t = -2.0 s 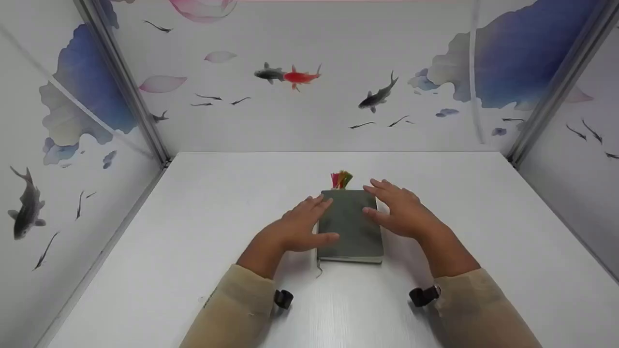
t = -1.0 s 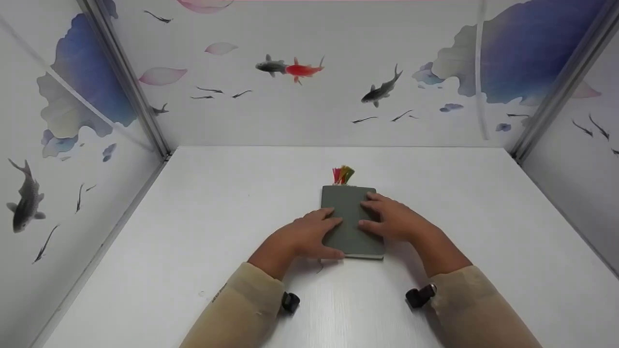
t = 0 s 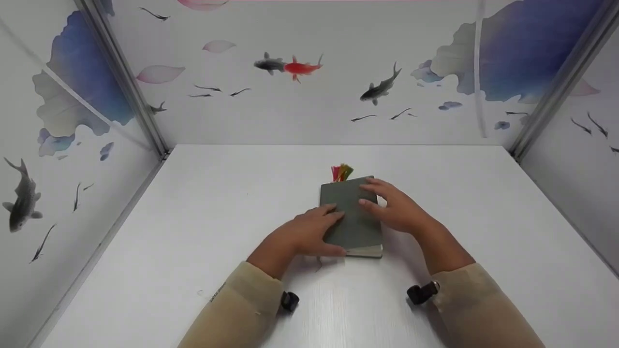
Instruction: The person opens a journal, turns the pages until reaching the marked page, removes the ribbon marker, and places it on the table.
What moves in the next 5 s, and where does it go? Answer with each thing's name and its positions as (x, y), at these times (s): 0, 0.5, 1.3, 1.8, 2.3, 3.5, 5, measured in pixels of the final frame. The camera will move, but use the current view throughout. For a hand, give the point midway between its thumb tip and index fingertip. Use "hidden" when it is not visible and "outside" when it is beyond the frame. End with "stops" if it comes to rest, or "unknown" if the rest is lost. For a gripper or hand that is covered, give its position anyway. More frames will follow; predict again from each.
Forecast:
green hardcover journal: (351, 218) (351, 217) (348, 217) (344, 217) (335, 217) (324, 217) (320, 217)
left hand: (350, 231) (356, 225) (354, 199) (335, 193) (315, 191) (310, 218) (309, 223)
right hand: (363, 195) (363, 186) (362, 181) (357, 212) (359, 220) unknown

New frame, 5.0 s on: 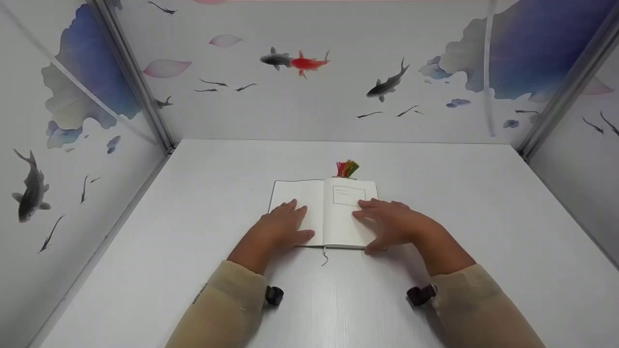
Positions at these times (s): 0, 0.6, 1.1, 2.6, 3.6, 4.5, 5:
right hand: (363, 233) (367, 233) (369, 227) (353, 198) (360, 219) unknown

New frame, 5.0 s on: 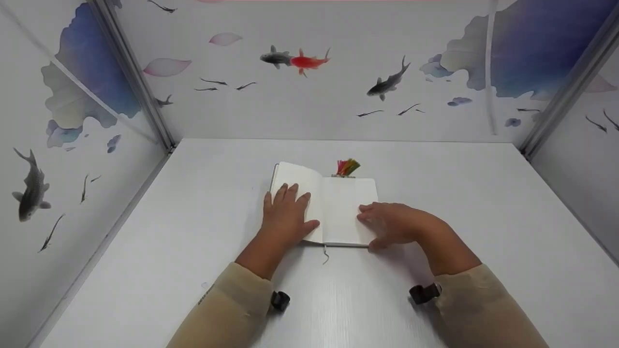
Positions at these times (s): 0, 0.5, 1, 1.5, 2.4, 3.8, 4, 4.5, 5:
right hand: (366, 232) (368, 234) (371, 233) (370, 232) (364, 211) (350, 195) (350, 198) (345, 223) (345, 228)

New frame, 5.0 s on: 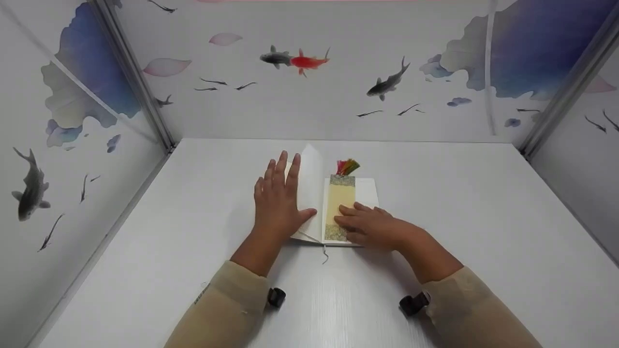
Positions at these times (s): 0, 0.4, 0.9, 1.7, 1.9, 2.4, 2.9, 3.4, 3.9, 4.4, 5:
yellow bookmark with green tassel: (340, 207) (341, 207) (340, 206) (341, 206) (342, 207) (362, 209) (365, 208) (365, 208) (366, 207) (369, 204) (387, 198)
left hand: (313, 186) (320, 207) (320, 221) unknown
right hand: (344, 228) (344, 228) (345, 228) (329, 216) (331, 217) (350, 217) (368, 201) (375, 205) (377, 203) (386, 199) (403, 193)

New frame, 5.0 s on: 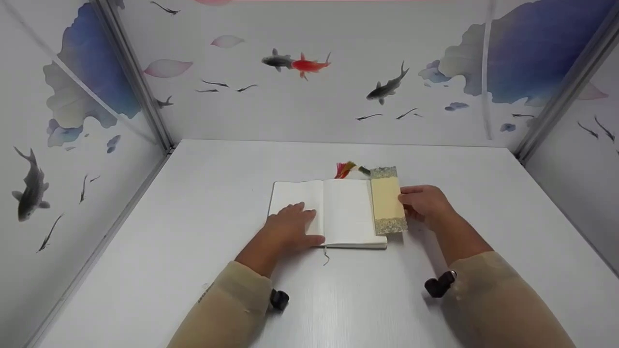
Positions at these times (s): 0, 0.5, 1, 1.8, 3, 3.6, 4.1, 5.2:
yellow bookmark with green tassel: (387, 200) (404, 207) (403, 211) (408, 203) stops
right hand: (402, 196) (416, 204) (417, 203) (376, 209) (370, 240) (376, 228) (373, 219) (371, 201)

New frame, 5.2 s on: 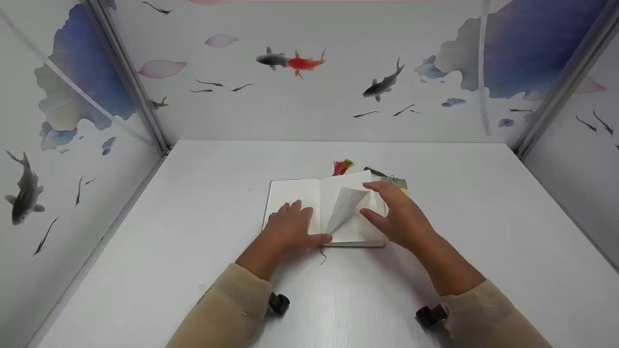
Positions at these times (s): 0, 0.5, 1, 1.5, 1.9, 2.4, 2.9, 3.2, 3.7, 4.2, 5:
left hand: (325, 224) (323, 209) (325, 200) (326, 203) (325, 210) (320, 220) unknown
right hand: (367, 200) (363, 213) (365, 226) (363, 228) (365, 230) (370, 235) (372, 239) (371, 238) (371, 237) (372, 234) (364, 214)

